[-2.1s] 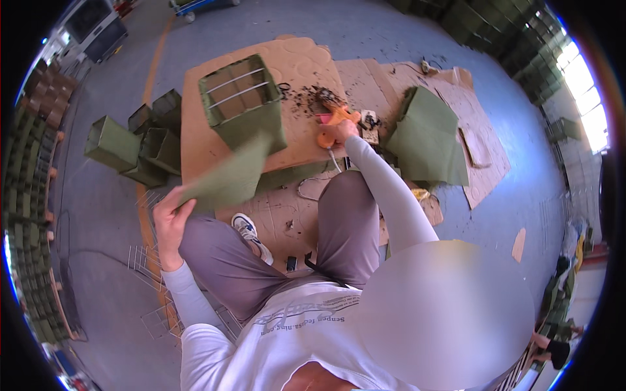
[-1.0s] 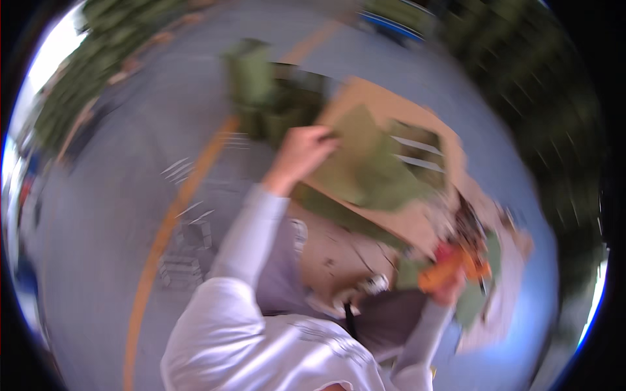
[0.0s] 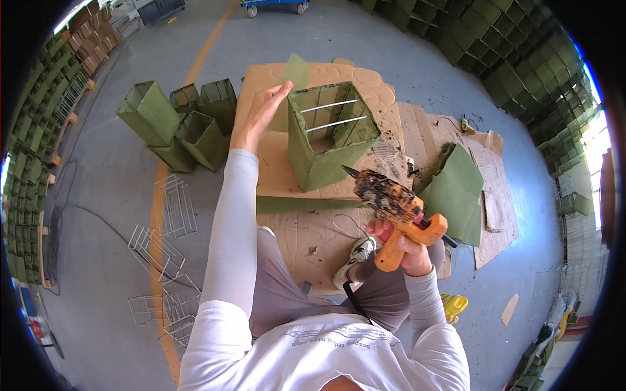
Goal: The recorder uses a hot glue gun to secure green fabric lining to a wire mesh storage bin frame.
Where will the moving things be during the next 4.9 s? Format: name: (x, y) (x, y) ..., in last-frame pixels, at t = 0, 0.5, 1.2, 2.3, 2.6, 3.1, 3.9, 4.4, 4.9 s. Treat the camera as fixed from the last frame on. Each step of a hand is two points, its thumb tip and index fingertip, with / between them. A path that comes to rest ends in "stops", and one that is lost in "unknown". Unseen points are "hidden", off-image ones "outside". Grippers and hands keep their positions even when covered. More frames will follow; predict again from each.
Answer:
orange hot glue gun: (401, 213) (377, 208) (375, 213) (382, 217) (375, 217) (378, 218) (388, 219) (392, 218) (398, 215)
square green mesh fabric sheet: (291, 83) (312, 81) stops
left hand: (284, 81)/(289, 91) (303, 90)/(306, 92) stops
right hand: (401, 243)/(387, 221) (373, 237)/(362, 224) (369, 243)/(360, 230) (375, 242)/(366, 234) (369, 243)/(360, 233) (373, 245)/(364, 236) (380, 244)/(374, 234) (385, 241)/(377, 232) (390, 238)/(384, 228)

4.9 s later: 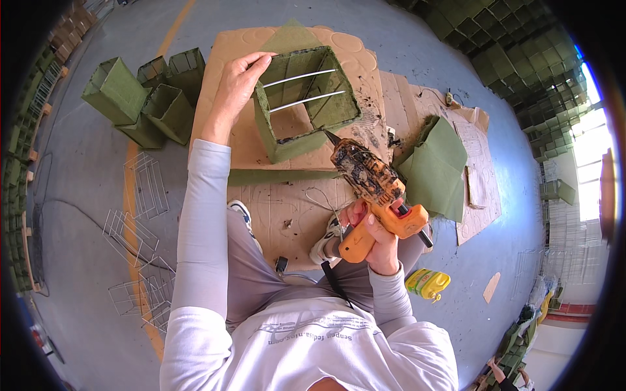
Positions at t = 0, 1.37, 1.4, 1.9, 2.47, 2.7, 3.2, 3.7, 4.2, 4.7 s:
orange hot glue gun: (378, 193) (399, 184) (400, 184) (397, 185) (393, 188) (391, 189) (379, 192) (372, 193) (358, 196) (363, 195)
right hand: (367, 219)/(361, 207) (389, 203)/(383, 192) (390, 203)/(384, 192) (387, 204)/(382, 193) (381, 210)/(376, 197) (379, 210)/(374, 198) (369, 216)/(363, 203) (362, 219)/(355, 208) (351, 222)/(341, 207) (354, 222)/(345, 211)

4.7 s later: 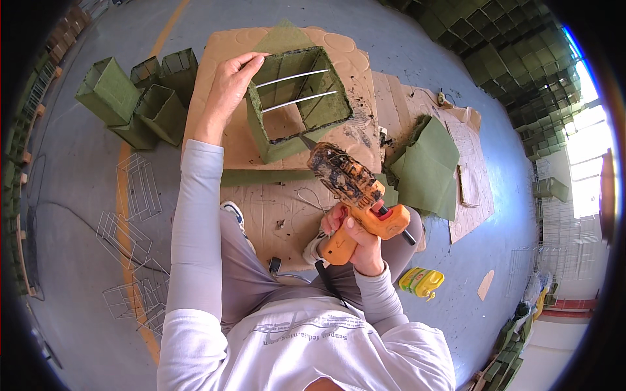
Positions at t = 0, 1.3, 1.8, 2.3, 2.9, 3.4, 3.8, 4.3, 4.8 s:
orange hot glue gun: (357, 194) (374, 192) (392, 181) (394, 182) (392, 175) (365, 147) (351, 143) (354, 147) (374, 146)
square green mesh fabric sheet: (281, 42) (279, 41) (278, 42) (279, 41) (274, 39) (269, 38) (243, 18) (285, 45) (309, 60)
right hand: (348, 220)/(339, 210) (362, 222)/(349, 212) (381, 199)/(377, 190) (383, 199)/(378, 189) (383, 190)/(379, 183) (362, 144)/(346, 139) (344, 135)/(334, 135) (360, 150)/(357, 154) (342, 48)/(336, 59)

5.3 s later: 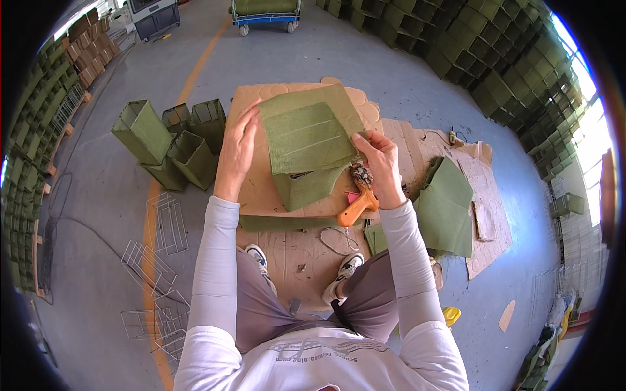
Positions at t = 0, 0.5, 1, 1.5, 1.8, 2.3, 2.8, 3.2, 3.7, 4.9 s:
left hand: (260, 119)/(262, 106) (265, 127)/(262, 136) stops
right hand: (356, 136)/(355, 139) (359, 135)/(362, 138) (370, 167)/(364, 175) (378, 152)/(369, 151) (363, 147)/(359, 150) (370, 168)/(354, 183) (341, 171)/(331, 180) (319, 177)/(312, 183) (300, 180)/(294, 189) (373, 176)/(364, 188)

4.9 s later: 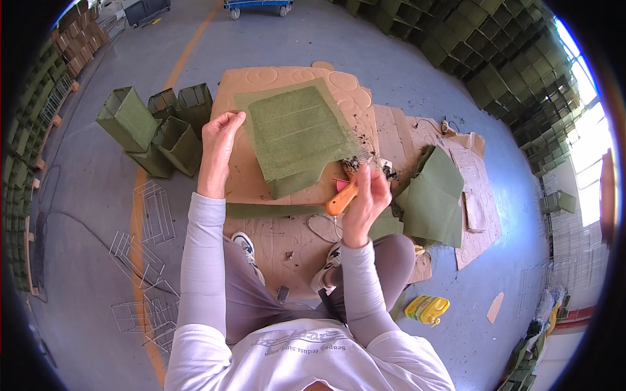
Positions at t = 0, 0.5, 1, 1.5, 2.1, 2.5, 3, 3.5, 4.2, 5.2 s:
left hand: (244, 113)/(244, 124) (244, 113)/(243, 125) (246, 113)/(244, 125) (246, 113)/(245, 125) (245, 114)/(247, 123) (246, 112)/(247, 122) (244, 114)/(245, 125) (273, 109)/(271, 91) (273, 113)/(270, 93) (314, 164)/(309, 132)
right hand: (363, 165)/(354, 177) (359, 134)/(355, 139) (352, 119)/(348, 129) (345, 117)/(343, 127) (347, 126)/(345, 138) (346, 119)/(343, 129) (311, 100)/(312, 83) (304, 118)/(309, 84) (290, 180)/(305, 114) (307, 200)/(324, 126)

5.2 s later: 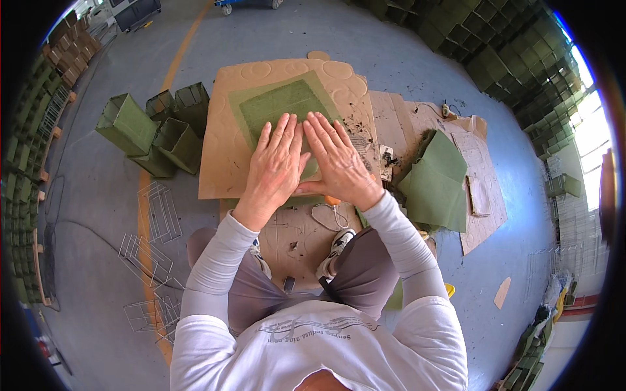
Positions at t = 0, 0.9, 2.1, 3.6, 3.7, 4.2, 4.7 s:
square green mesh fabric sheet: (284, 115) (299, 123) (291, 115) (261, 106) (258, 109) (260, 114) (282, 119)
left hand: (307, 154)/(301, 123) (274, 144)/(274, 120) (267, 150)/(264, 125) (246, 92)/(239, 81) (230, 98)/(224, 88) (229, 105)/(223, 96) (277, 140)/(279, 108)
right hand: (302, 190)/(315, 117) (267, 181)/(282, 120) (253, 187)/(265, 127) (302, 115)/(320, 90) (298, 135)/(299, 114) (269, 127)/(291, 82) (258, 148)/(289, 100)

